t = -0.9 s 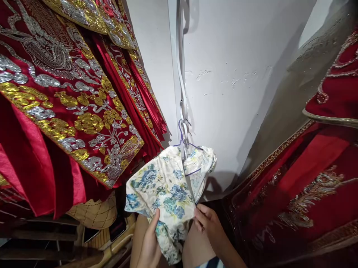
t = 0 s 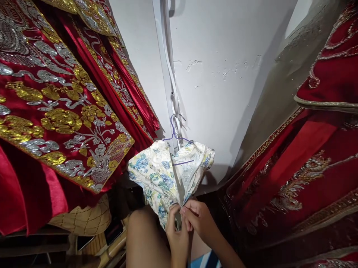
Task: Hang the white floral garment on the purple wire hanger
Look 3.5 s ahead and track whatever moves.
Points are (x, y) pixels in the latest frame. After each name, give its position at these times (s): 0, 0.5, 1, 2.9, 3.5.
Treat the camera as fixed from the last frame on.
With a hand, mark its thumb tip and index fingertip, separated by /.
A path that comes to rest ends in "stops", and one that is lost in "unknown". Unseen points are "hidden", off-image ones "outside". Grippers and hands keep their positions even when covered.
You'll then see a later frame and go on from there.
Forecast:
white floral garment: (168, 177) (168, 176) (171, 178) (199, 230) (184, 212)
left hand: (184, 212)/(183, 209) (178, 203)/(180, 209) (174, 165)/(173, 153) (197, 205)/(206, 194) unknown
right hand: (180, 209)/(185, 223) (179, 155)/(178, 163) (182, 156)/(182, 164) (198, 213)/(192, 211) (204, 181)/(208, 178)

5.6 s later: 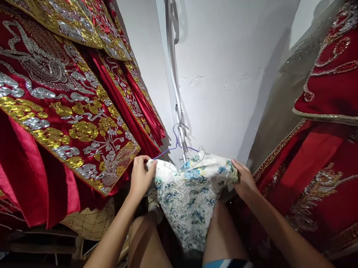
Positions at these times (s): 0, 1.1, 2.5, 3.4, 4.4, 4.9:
white floral garment: (190, 194) (195, 197) (187, 185) (185, 190) (195, 189) (203, 207)
purple wire hanger: (180, 155) (195, 153) (182, 160) stops
left hand: (155, 161)/(151, 161) (135, 196)/(160, 196) (191, 226)/(186, 217) (183, 196)/(182, 188) (147, 192)/(146, 195) (181, 199)/(184, 204)
right hand: (229, 158)/(225, 158) (242, 165)/(239, 170) (192, 225)/(192, 239) (187, 169)/(185, 178) (197, 203)/(200, 217) (215, 197)/(211, 204)

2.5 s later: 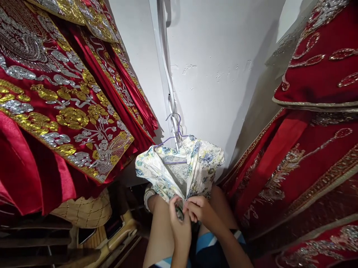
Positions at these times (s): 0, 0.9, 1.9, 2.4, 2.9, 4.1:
white floral garment: (180, 171) (178, 174) (187, 174) (194, 187) (188, 215) (181, 185)
left hand: (183, 205)/(179, 199) (176, 180)/(175, 173) (142, 180)/(141, 182) (175, 182)/(178, 186) (184, 192)/(193, 193) (148, 175)/(150, 176)
right hand: (185, 204)/(184, 215) (180, 154)/(178, 163) (189, 185)/(192, 196) (205, 178)/(201, 185) (187, 200)/(191, 203) (200, 156)/(201, 158)

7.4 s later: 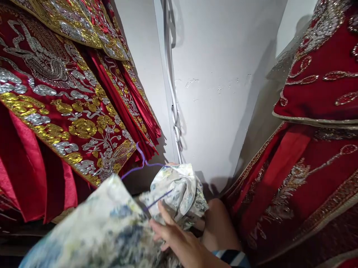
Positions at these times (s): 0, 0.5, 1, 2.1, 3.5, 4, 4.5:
white floral garment: (143, 220) (173, 204) (171, 194) (175, 185) (187, 184) (193, 202) (192, 243)
purple wire hanger: (148, 181) (177, 160) stops
right hand: (162, 257)/(153, 222) (190, 226)/(181, 219) (185, 211)/(189, 222) (187, 192)/(186, 204) (187, 202)/(188, 214) (196, 197)/(194, 208) unknown

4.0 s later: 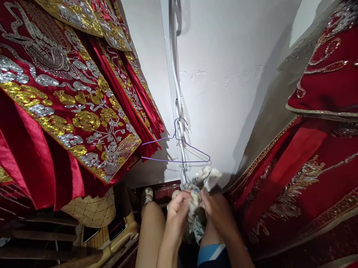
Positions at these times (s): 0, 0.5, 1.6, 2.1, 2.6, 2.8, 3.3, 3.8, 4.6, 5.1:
white floral garment: (197, 197) (196, 236) (180, 193) (188, 187) (192, 185) (189, 180) (151, 225) (181, 180) (176, 184) (180, 176)
purple wire hanger: (176, 149) (176, 149) (176, 149) (176, 149) (180, 148) (176, 144) (135, 203) (196, 147) (183, 151) (183, 151)
left hand: (189, 198)/(194, 203) (189, 198)/(200, 201) (156, 160)/(155, 164) (148, 157)/(151, 156) (155, 158)/(151, 165) (155, 151)/(154, 159) (158, 147)/(165, 166) (152, 163)/(168, 168) (174, 201)/(173, 192) (185, 207)/(181, 201)

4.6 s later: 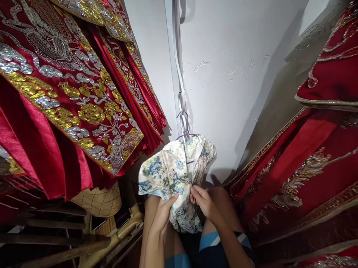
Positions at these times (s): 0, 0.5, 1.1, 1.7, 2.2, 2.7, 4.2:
white floral garment: (179, 177) (183, 170) (184, 171) (188, 171) (194, 177) (206, 193) (189, 187)
left hand: (178, 193)/(176, 185) (188, 199)/(184, 193) (195, 194)/(194, 199) (164, 144)/(165, 145) (160, 180)/(160, 185) (202, 191)/(204, 193) (168, 161)/(170, 159)
right hand: (190, 188)/(192, 199) (192, 198)/(192, 208) (194, 142)/(192, 149) (190, 166)/(190, 173) (202, 191)/(203, 202) (203, 191)/(197, 195) (202, 164)/(210, 170)

